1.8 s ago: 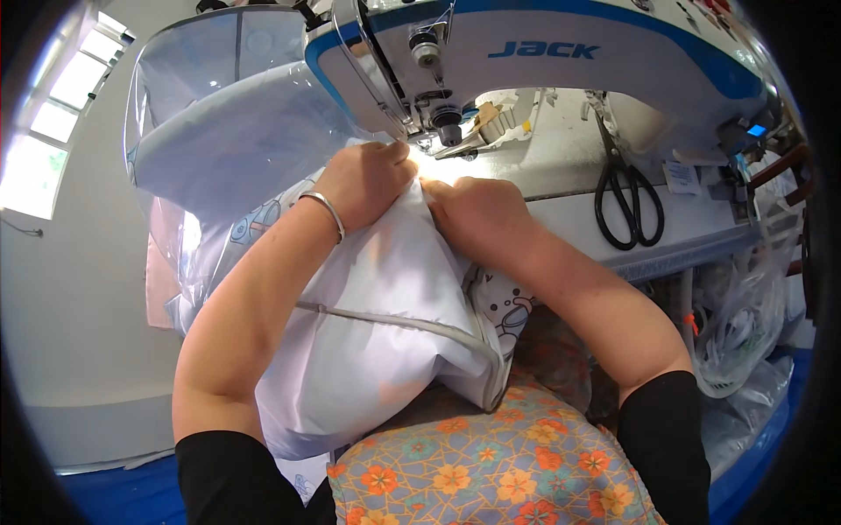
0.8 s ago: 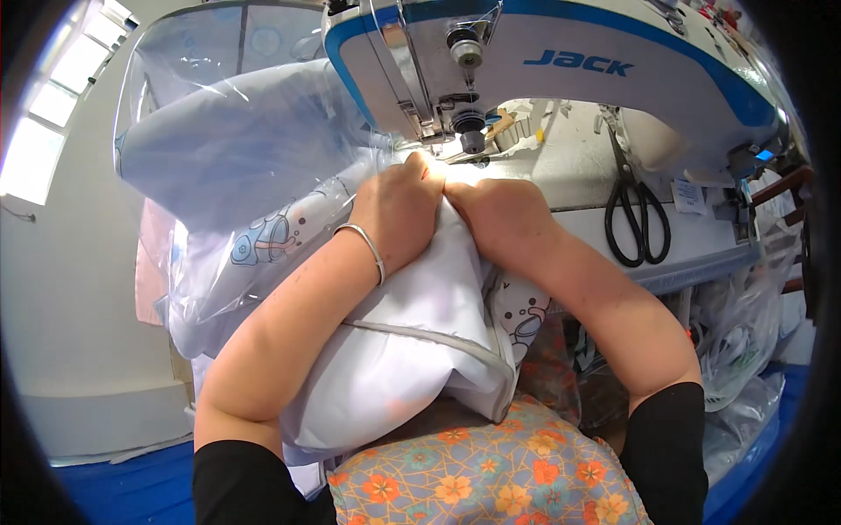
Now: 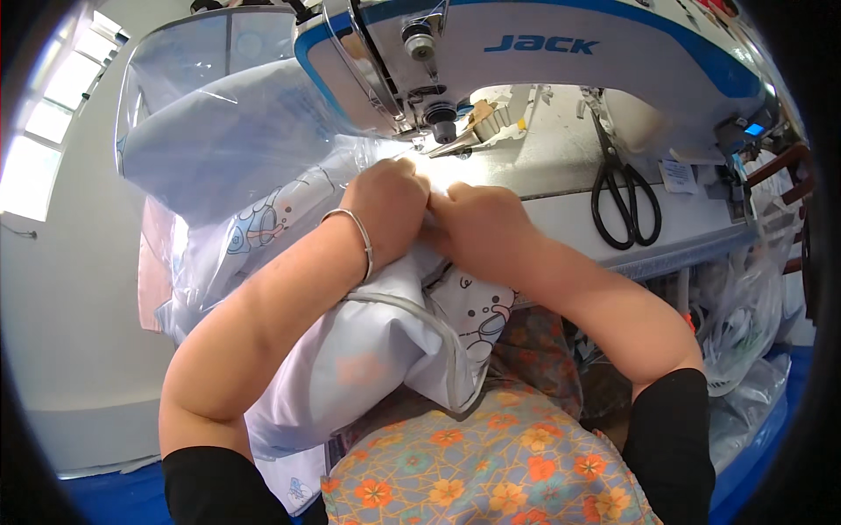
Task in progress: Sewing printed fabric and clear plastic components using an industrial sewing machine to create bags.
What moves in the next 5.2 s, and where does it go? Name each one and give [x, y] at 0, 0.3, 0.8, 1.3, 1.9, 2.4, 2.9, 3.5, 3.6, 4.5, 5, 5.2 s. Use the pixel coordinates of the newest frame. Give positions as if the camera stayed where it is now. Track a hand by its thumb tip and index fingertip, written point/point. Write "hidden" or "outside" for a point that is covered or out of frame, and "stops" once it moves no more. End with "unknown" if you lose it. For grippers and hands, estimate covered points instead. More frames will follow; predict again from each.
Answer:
printed lavender fabric bag with clear plastic panel: [302, 217] [304, 216] [316, 248] [276, 218] [264, 207] [286, 255] [282, 232] [261, 228] [254, 235] [230, 271] [254, 254] [253, 256]
left hand: [408, 203]/[414, 200] [413, 201]/[417, 199] [366, 387]/[332, 335] [233, 221]/[242, 198] [175, 193]/[199, 159] [242, 255]/[245, 241] [359, 287]/[344, 249] [164, 179]/[163, 167] [125, 179]/[124, 166] [334, 443]/[335, 433] [404, 236]/[403, 225] [402, 231]/[399, 224]
right hand: [427, 226]/[435, 209] [439, 217]/[439, 208] [429, 193]/[440, 195] [435, 259]/[416, 218] [320, 244]/[309, 212] [380, 391]/[378, 376] [448, 342]/[472, 337] [350, 290]/[334, 247] [346, 289]/[333, 246] [396, 331]/[378, 319] [457, 335]/[433, 313] [422, 319]/[395, 295]

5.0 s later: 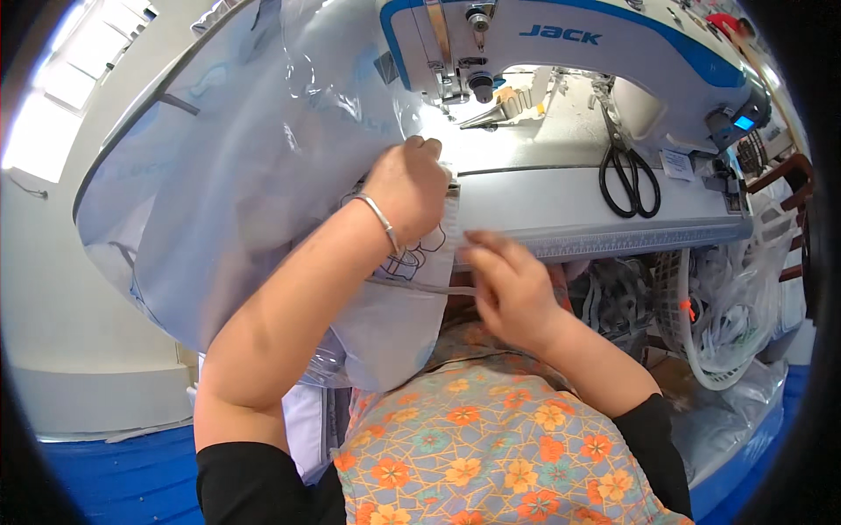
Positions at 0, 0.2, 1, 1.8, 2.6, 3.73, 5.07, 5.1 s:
printed lavender fabric bag with clear plastic panel: [289, 197] [290, 196] [311, 194] [342, 168] [292, 158] [302, 177] [301, 199] [301, 199]
pale lavender webbing strap: hidden hidden hidden hidden hidden hidden [698, 285] [688, 270]
left hand: [432, 192]/[430, 185] [430, 189]/[426, 184] [455, 192]/[450, 190] [432, 249]/[429, 201] [357, 233]/[362, 223] [422, 182]/[427, 147] [709, 272]/[701, 281] [711, 262]/[701, 279]
right hand: [475, 286]/[456, 259] [443, 270]/[420, 244] [495, 255]/[469, 245] [460, 247]/[434, 225] [411, 284]/[384, 255] [565, 303]/[552, 304] [689, 346]/[697, 281] [663, 351]/[675, 276]

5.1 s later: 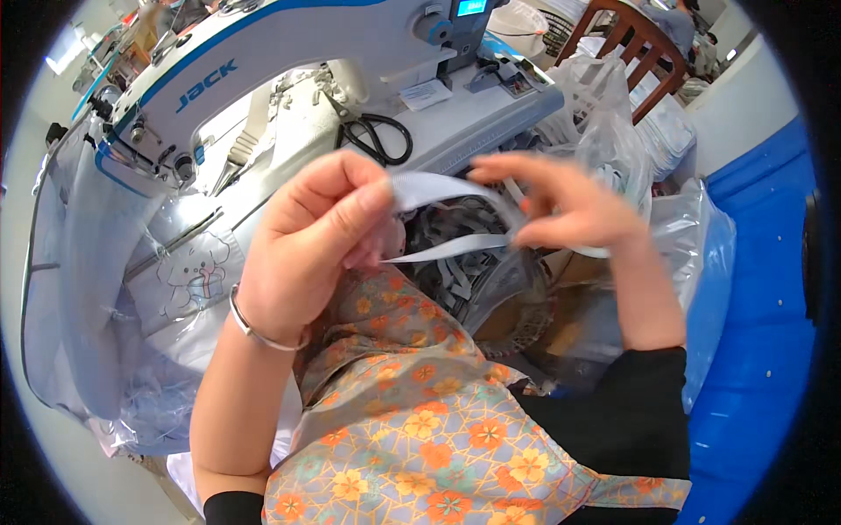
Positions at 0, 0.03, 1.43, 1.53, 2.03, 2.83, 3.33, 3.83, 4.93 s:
printed lavender fabric bag with clear plastic panel: [138, 289] [138, 289] [138, 289] [138, 289] [138, 289] [138, 289] [138, 289] [138, 289] [113, 300]
pale lavender webbing strap: [453, 188] [437, 182] [234, 280] [236, 296] [265, 338] [276, 368] [286, 381] [290, 394] [228, 274]
left hand: [380, 179]/[389, 193] [363, 171]/[372, 193] [223, 282]/[239, 293] [226, 310]/[241, 316] [267, 320]/[275, 301] [273, 388]/[271, 371] [301, 377]/[280, 331] [246, 414]/[249, 400] [214, 232]/[208, 230]
right hand: [520, 242]/[489, 180] [503, 263]/[471, 191] [207, 249]/[245, 277] [226, 263]/[239, 273] [255, 300]/[248, 297] [285, 365]/[260, 358] [263, 362]/[265, 355] [236, 354]/[236, 340] [275, 306]/[250, 289]

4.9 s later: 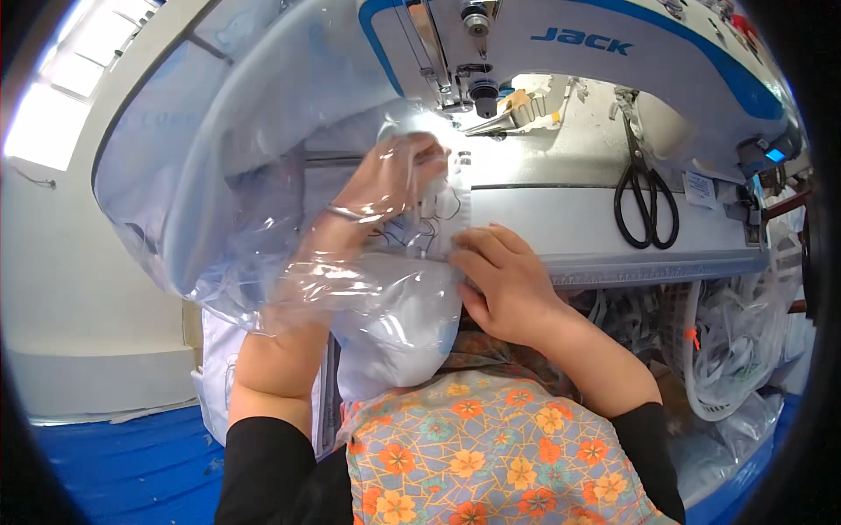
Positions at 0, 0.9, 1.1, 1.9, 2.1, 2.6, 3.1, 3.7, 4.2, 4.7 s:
pale lavender webbing strap: [427, 217] [423, 244] [428, 245] [438, 279] [455, 277] [441, 273] [436, 262] [443, 269] [451, 258] [465, 256]
left hand: [440, 167]/[429, 157] [453, 159]/[440, 147] [434, 199]/[426, 160] [442, 192]/[465, 170] [445, 193]/[458, 168] [437, 183]/[459, 161] [445, 169]/[453, 149] [449, 183]/[462, 151] [453, 176]/[457, 162] [458, 175]/[453, 171]
right hand: [465, 286]/[454, 258] [470, 200]/[462, 175] [470, 205]/[463, 185] [471, 208]/[459, 190] [487, 254]/[468, 224] [447, 264]/[431, 235] [481, 178]/[481, 152] [475, 153]/[481, 136] [469, 148]/[472, 124] [511, 113]/[513, 101]

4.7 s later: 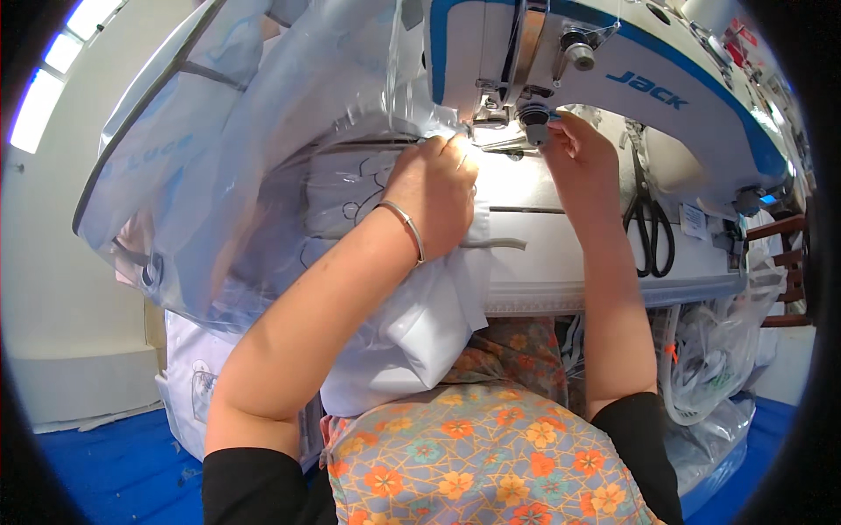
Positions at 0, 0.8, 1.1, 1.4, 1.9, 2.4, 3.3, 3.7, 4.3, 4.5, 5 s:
printed lavender fabric bag with clear plastic panel: [302, 197] [298, 204] [294, 206] [299, 196] [283, 182] [257, 210] [281, 200] [297, 210] [289, 197] [290, 202] [290, 207]
pale lavender webbing strap: [467, 276] [434, 179] [425, 193] [421, 175] [422, 135] [422, 139] [403, 167] [396, 177] [397, 147] [406, 153] [406, 152]
left hand: [465, 190]/[460, 185] [460, 262]/[461, 249] [464, 277]/[467, 255] [460, 260]/[463, 242] [455, 212]/[452, 202] [405, 215]/[406, 213] [464, 249]/[464, 237] [461, 281]/[461, 271] [462, 242]/[458, 229] [469, 254]/[469, 239] [465, 257]/[467, 239]
right hand: [533, 133]/[534, 120] [477, 294]/[462, 252] [468, 323]/[451, 293] [474, 294]/[461, 269] [483, 255]/[461, 216] [447, 262]/[431, 209] [377, 278]/[366, 249] [456, 324]/[442, 300] [478, 282]/[461, 264] [518, 205]/[507, 197] [488, 167]/[484, 154]

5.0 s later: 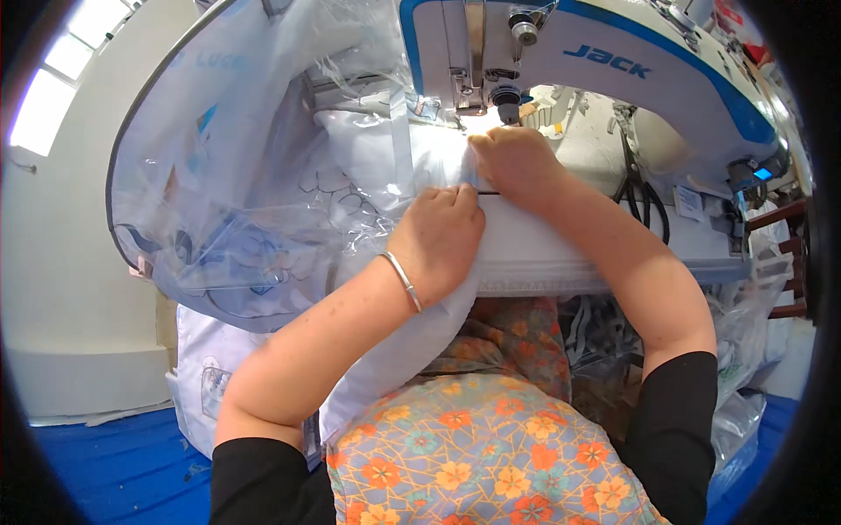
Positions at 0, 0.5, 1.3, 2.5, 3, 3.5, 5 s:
printed lavender fabric bag with clear plastic panel: [296, 197] [299, 198] [293, 189] [296, 228] [256, 231] [265, 264] [296, 226]
left hand: [459, 241]/[461, 224] [463, 233]/[467, 214] [450, 199]/[462, 175] [287, 166]/[297, 154] [209, 221]/[211, 200] outside/[347, 508] [443, 224]/[460, 179]
right hand: [481, 158]/[476, 146] [492, 167]/[488, 163] [487, 176]/[473, 159] [384, 382]/[391, 378] [338, 236]/[333, 194] [400, 333]/[396, 336] [447, 324]/[430, 314]

